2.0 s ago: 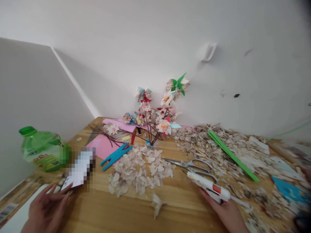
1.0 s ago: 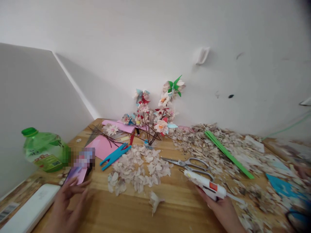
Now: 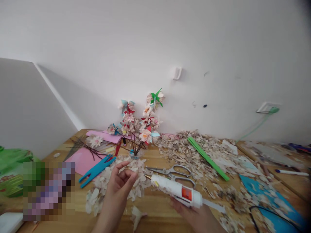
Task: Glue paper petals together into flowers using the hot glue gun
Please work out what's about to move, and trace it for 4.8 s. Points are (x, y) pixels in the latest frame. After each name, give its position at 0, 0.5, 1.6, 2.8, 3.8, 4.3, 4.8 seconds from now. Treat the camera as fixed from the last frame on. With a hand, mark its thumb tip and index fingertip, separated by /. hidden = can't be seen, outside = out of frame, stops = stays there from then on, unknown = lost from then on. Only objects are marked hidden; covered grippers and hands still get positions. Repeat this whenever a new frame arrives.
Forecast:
white hot glue gun: (177, 189) (174, 189) (172, 190) (177, 182) (183, 186) stops
pale paper flower with pink center: (137, 216) (137, 216) (137, 216) (137, 216) (137, 217) (156, 203) (161, 200)
pale paper petal: (133, 172) (133, 172) (135, 176) (136, 178) (135, 162) (137, 164) (155, 188)
left hand: (138, 170)/(129, 164) (136, 173)/(127, 166) (137, 174)/(128, 167) (134, 174)/(128, 169) (133, 160)/(128, 155) (137, 163)/(133, 156) (148, 190)/(158, 180)
right hand: (169, 198)/(166, 197) (166, 197)/(162, 191) (164, 198)/(160, 192) (174, 188)/(172, 184) (149, 220)/(138, 199) (150, 198)/(155, 178) (163, 195)/(165, 179)

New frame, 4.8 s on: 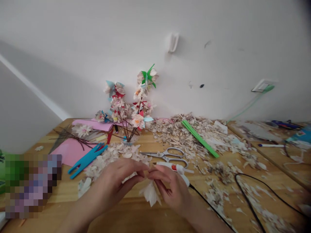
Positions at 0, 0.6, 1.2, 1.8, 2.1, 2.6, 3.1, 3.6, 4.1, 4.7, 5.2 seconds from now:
pale paper flower with pink center: (151, 192) (152, 196) (156, 186) (151, 193) (150, 193) (150, 189) (148, 181) (138, 207) (141, 204) (135, 209) (135, 209)
pale paper petal: (146, 176) (148, 184) (148, 170) (144, 180) (144, 180) (144, 178) (145, 169) hidden hidden hidden hidden
left hand: (139, 179)/(149, 169) (144, 187)/(156, 169) (140, 168)/(144, 152) (146, 173)/(145, 161) (147, 173)/(145, 161) (144, 169)/(137, 149) (132, 153)/(131, 144) (113, 162)/(110, 156) (109, 169)/(109, 156) (102, 166)/(103, 155) (97, 164)/(97, 153)
right hand: (156, 180)/(156, 166) (155, 183)/(157, 167) (151, 177)/(161, 159) (143, 188)/(152, 167) (142, 190)/(150, 168) (143, 186)/(152, 167) (141, 185)/(151, 167) (147, 196)/(136, 188) (149, 193)/(138, 181) (152, 177)/(143, 172) (124, 181)/(118, 170)

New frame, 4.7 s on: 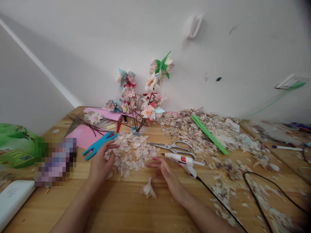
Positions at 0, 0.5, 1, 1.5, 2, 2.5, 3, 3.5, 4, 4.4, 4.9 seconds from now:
white hot glue gun: (181, 159) (181, 159) (181, 159) (181, 159) (181, 159) (180, 159) (178, 173) (175, 174) stops
pale paper petal: hidden hidden (127, 151) (137, 156) (134, 160) (139, 164) (143, 165) stops
left hand: (114, 151)/(115, 141) (109, 149)/(109, 139) (113, 150)/(111, 140) (134, 158)/(130, 151) (135, 158)/(128, 152) (141, 164)/(133, 155) (144, 165)/(135, 156) stops
right hand: (162, 164)/(152, 160) (135, 166)/(129, 156) (130, 155)/(130, 146) (139, 159)/(144, 153) (195, 181)/(192, 176) (179, 167)/(179, 162) (171, 177)/(173, 179) (170, 178)/(177, 183) stops

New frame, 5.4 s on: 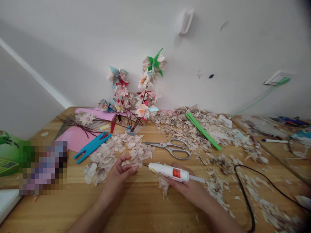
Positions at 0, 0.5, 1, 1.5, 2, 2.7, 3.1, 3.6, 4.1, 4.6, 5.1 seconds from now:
white hot glue gun: (170, 172) (175, 158) stops
pale paper flower with pink center: (163, 185) (163, 185) (163, 185) (167, 184) (157, 177) (155, 180) (156, 182) (155, 181) (157, 178) (157, 176) (155, 178)
pale paper petal: (138, 166) (136, 165) (136, 165) (136, 166) (139, 169) (138, 168) (139, 169) (140, 170) (142, 172) (146, 178) (146, 177)
left hand: (138, 165)/(130, 157) (136, 165)/(131, 157) (137, 165)/(131, 158) (137, 165)/(131, 157) (138, 169)/(132, 159) (138, 169)/(132, 159) (139, 169)/(133, 159) (140, 171)/(134, 161) (140, 171)/(135, 162) (145, 175)/(139, 167) (145, 176)/(139, 167)
right hand: (165, 176)/(169, 180) (172, 163)/(171, 160) (188, 175)/(186, 161) (176, 183)/(167, 169) (158, 178)/(162, 160) (158, 181)/(159, 164) (157, 181)/(158, 165) (157, 182)/(159, 165) stops

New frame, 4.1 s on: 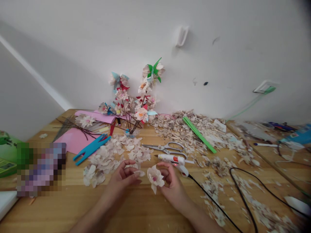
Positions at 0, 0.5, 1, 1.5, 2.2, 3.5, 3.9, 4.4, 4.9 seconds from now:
pale paper flower with pink center: (155, 178) (155, 177) (153, 179) (153, 178) (155, 174) (156, 174) (153, 175) (155, 175) (149, 175)
pale paper petal: (140, 173) (144, 179) (145, 178) (144, 176) (146, 171) (148, 170) (145, 172) (146, 173) hidden
left hand: (139, 172)/(134, 164) (144, 176)/(138, 168) (144, 177)/(138, 168) (141, 172)/(137, 167) (141, 200)/(141, 161) (142, 183)/(142, 160) (148, 188)/(141, 159) (139, 197)/(135, 164) (117, 160)/(109, 143)
right hand: (154, 184)/(157, 167) (154, 183)/(158, 166) (154, 182)/(158, 169) (155, 181)/(159, 168) (158, 178)/(162, 169) (160, 175)/(164, 162) (158, 178)/(161, 164) (161, 178)/(163, 164) (157, 180)/(156, 164)

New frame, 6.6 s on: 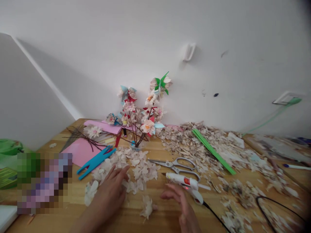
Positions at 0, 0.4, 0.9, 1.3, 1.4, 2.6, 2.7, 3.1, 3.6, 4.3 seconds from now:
left hand: (118, 187)/(131, 167) (122, 178)/(125, 164) (123, 176)/(120, 162) (117, 178)/(120, 161) (117, 179)/(121, 162) (114, 178)/(118, 161) (114, 181)/(119, 163) (114, 182)/(124, 166) (114, 176)/(120, 162) (105, 174)/(111, 156)
right hand: (184, 216)/(168, 185) (180, 211)/(171, 186) (174, 204)/(170, 187) (172, 202)/(167, 187) (171, 200)/(167, 187) (168, 204)/(165, 190) (167, 203)/(164, 190) (167, 202)/(164, 189) (171, 200)/(168, 192) (206, 203)/(209, 212)

